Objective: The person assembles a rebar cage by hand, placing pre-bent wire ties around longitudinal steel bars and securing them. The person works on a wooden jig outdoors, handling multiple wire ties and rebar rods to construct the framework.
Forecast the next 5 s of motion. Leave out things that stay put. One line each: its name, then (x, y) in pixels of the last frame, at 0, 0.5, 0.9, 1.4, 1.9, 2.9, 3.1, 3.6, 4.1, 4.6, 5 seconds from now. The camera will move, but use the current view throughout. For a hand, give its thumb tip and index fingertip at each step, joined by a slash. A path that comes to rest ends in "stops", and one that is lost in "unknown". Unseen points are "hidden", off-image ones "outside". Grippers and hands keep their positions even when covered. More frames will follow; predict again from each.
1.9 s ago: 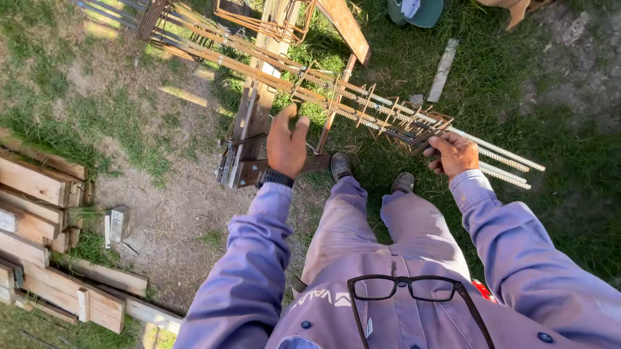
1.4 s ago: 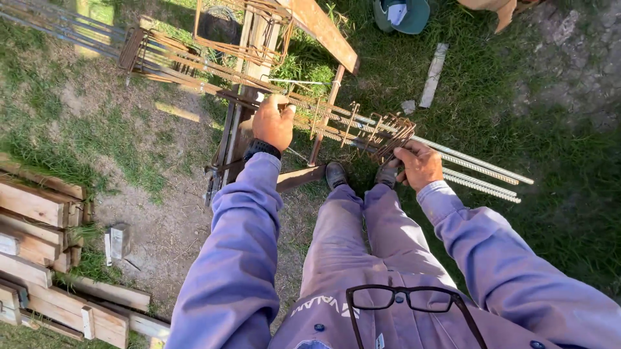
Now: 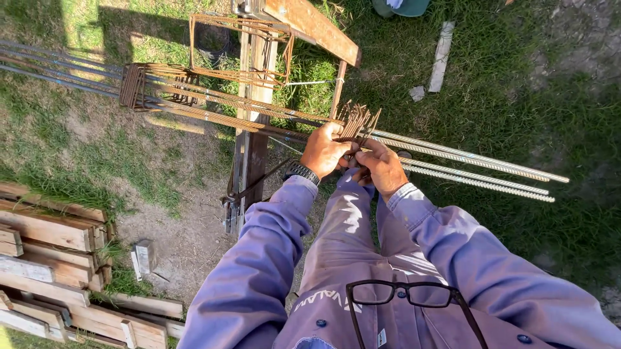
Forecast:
bundle of long steel rebar rods: (277, 122) (277, 122) (277, 122) (308, 133) (275, 122) (247, 131) (240, 131) (238, 141) (234, 138) (236, 130) (243, 126)
bunch of rusty rectangular wire ties: (354, 131) (357, 131) (360, 131) (354, 145) (346, 139) (293, 147) (267, 146) (214, 145) (164, 131) (166, 114) (175, 103)
left hand: (358, 143)/(350, 134) (359, 150)/(351, 139) (361, 146)/(351, 137) (357, 150)/(349, 145) (349, 143)/(335, 140) (295, 150)/(266, 151) (267, 150)/(249, 150) (208, 150)/(182, 150) (150, 137)/(128, 136) (160, 120)/(141, 120) (189, 110)/(173, 113)
right hand: (357, 154)/(353, 146) (356, 174)/(355, 141) (360, 176)/(358, 147) (547, 190)/(513, 182) (552, 179)/(535, 170) (585, 207)/(565, 189) (596, 213)/(575, 196) (619, 221)/(592, 209) (613, 218)/(593, 204) (583, 205)/(567, 200) (549, 195)/(543, 184)

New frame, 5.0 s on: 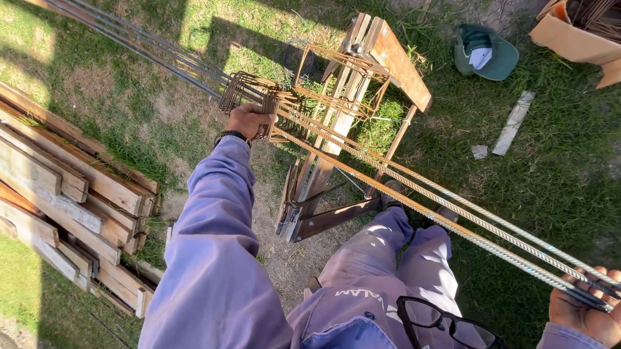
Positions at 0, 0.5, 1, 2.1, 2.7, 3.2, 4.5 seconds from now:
bunch of rusty rectangular wire ties: (267, 109) (270, 108) (273, 105) (277, 116) stops
left hand: (276, 117)/(262, 116) (265, 104)/(262, 102) (279, 80)/(271, 78) (389, 96)/(383, 115) (440, 181)/(454, 213) (468, 309)/(469, 312) (439, 309)/(453, 308)
right hand: outside/(616, 276) (590, 274)/(587, 270) (597, 272)/(593, 259) (505, 283)/(499, 279) (575, 231)/(554, 217) (513, 257)/(510, 243) (483, 296)/(489, 289)

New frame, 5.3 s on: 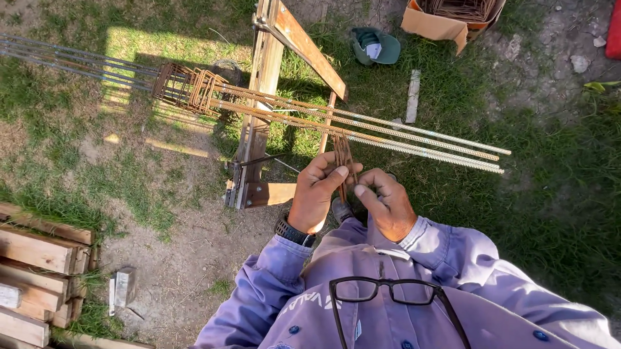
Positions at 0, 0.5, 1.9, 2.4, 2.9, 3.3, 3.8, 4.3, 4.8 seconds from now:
rusty rectangular wire tie: (347, 167) (373, 176) (481, 207) (512, 208) (539, 208) (546, 210) (508, 166) (443, 147) (388, 134)
left hand: (345, 167)/(351, 154) (326, 194)/(327, 203) (311, 208)/(306, 205) (330, 213)/(322, 210) (330, 218)/(323, 216) (327, 209)/(320, 210) (335, 207)/(327, 206) (338, 206)/(328, 204) (346, 201)/(333, 201)
right hand: (359, 187)/(359, 191) (405, 161)/(397, 164) (500, 205)/(492, 204) unknown

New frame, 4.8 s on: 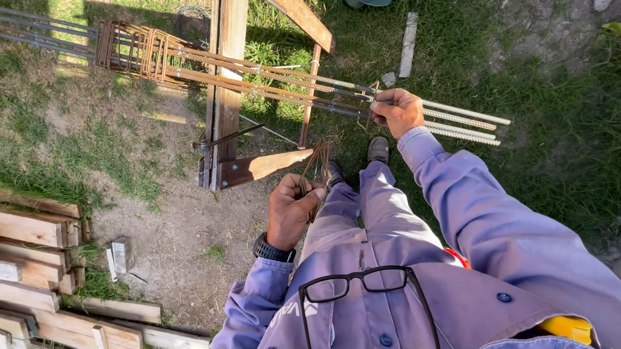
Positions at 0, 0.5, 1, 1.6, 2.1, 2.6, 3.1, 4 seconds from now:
rusty rectangular wire tie: hidden (330, 188) (329, 178) (331, 174) (332, 172) (333, 177) (332, 170) (370, 233)
left hand: (323, 189)/(308, 189) (320, 199)/(300, 197) (310, 189)/(295, 191) (277, 167)/(285, 180) (289, 172)/(298, 184) (288, 178)/(296, 192) (279, 180)/(290, 191) (317, 191)/(301, 196)
right hand: (373, 103)/(377, 97) (353, 162)/(350, 153) (350, 154)/(348, 154) (359, 158)/(354, 158) (348, 176)/(346, 172) (345, 182)/(343, 176) (334, 198)/(330, 186) (328, 189)/(321, 184)

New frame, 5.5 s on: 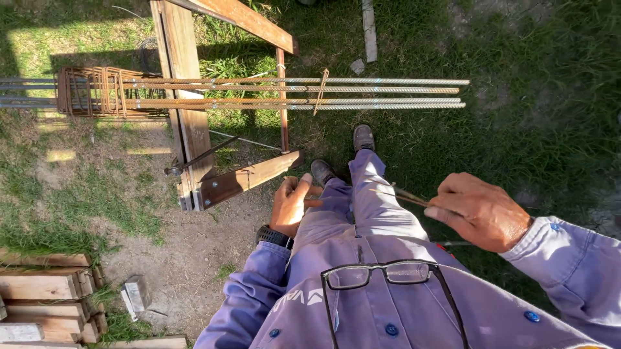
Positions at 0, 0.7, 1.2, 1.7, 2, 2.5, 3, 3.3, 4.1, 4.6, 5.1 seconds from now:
rusty rectangular wire tie: (412, 199) (451, 92) (367, 95) (352, 95) stops
rusty rectangular wire tie: hidden hidden hidden (304, 188) (305, 191) (353, 180) (433, 163) (469, 138) (397, 101) (379, 96) (374, 100)
rusty rectangular wire tie: hidden hidden hidden (267, 179) (288, 180) (289, 188) (295, 189) (291, 186) (289, 186) (294, 187) (337, 186)
left hand: (309, 176)/(310, 184) (301, 179)/(304, 177) (290, 181)/(284, 182) (277, 187)/(276, 182) (304, 190)/(298, 187) (286, 182)/(294, 193) (291, 182)/(298, 193) (290, 184)/(301, 192) (281, 195)/(293, 195) (271, 199)/(284, 200) (295, 188)/(308, 190)
right hand: (435, 212)/(431, 209) (465, 104)/(466, 107) (368, 110)/(371, 111) (355, 126)/(354, 126) (319, 209)/(317, 202) (366, 198)/(362, 190) (453, 172)/(460, 157) (499, 140)/(500, 130) (402, 83)/(403, 77) (387, 83)/(387, 79) (377, 170)/(376, 165)

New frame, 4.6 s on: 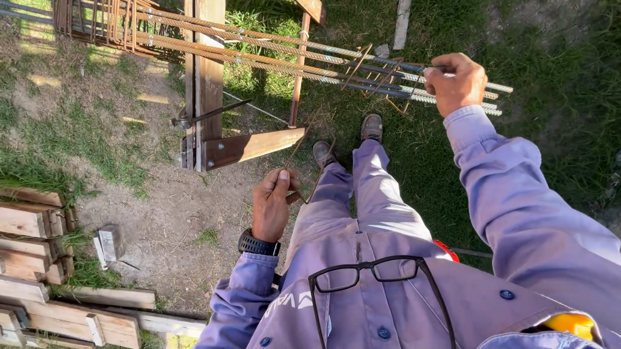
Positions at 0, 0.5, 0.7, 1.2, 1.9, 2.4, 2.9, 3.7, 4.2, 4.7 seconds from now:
rusty rectangular wire tie: (357, 67) (357, 67) (357, 67) (357, 67) (357, 67) (364, 60) (374, 71) (313, 58) (232, 39) (219, 34)
rusty rectangular wire tie: (382, 80) (382, 80) (382, 80) (382, 80) (382, 80) (382, 80) (382, 80) (317, 64) (241, 46) (228, 40)
rusty rectangular wire tie: (408, 87) (402, 90) (402, 90) (402, 90) (402, 90) (402, 90) (398, 87) (321, 66) (246, 48) (234, 43)
rusty rectangular wire tie: (310, 165) (352, 173) (373, 175) (435, 171) (480, 90) (426, 77) (414, 78) (320, 54) (237, 32) (221, 27)
left hand: (284, 173)/(296, 177) (313, 167)/(324, 171) (343, 165)/(353, 170) (401, 177)/(408, 185) (379, 103)/(376, 105) (357, 71)/(356, 66) (381, 80)/(376, 73) (307, 57)/(298, 50) (223, 32)/(212, 28) (205, 35)/(200, 31)
right hand: (428, 73)/(429, 70) (392, 163)/(392, 158) (415, 170)/(421, 168) (438, 192)/(433, 192) (504, 80)/(497, 97) (424, 87)/(424, 83) (408, 86)/(407, 85) (316, 59)/(314, 54) (238, 39)/(236, 35) (214, 34)/(218, 33)

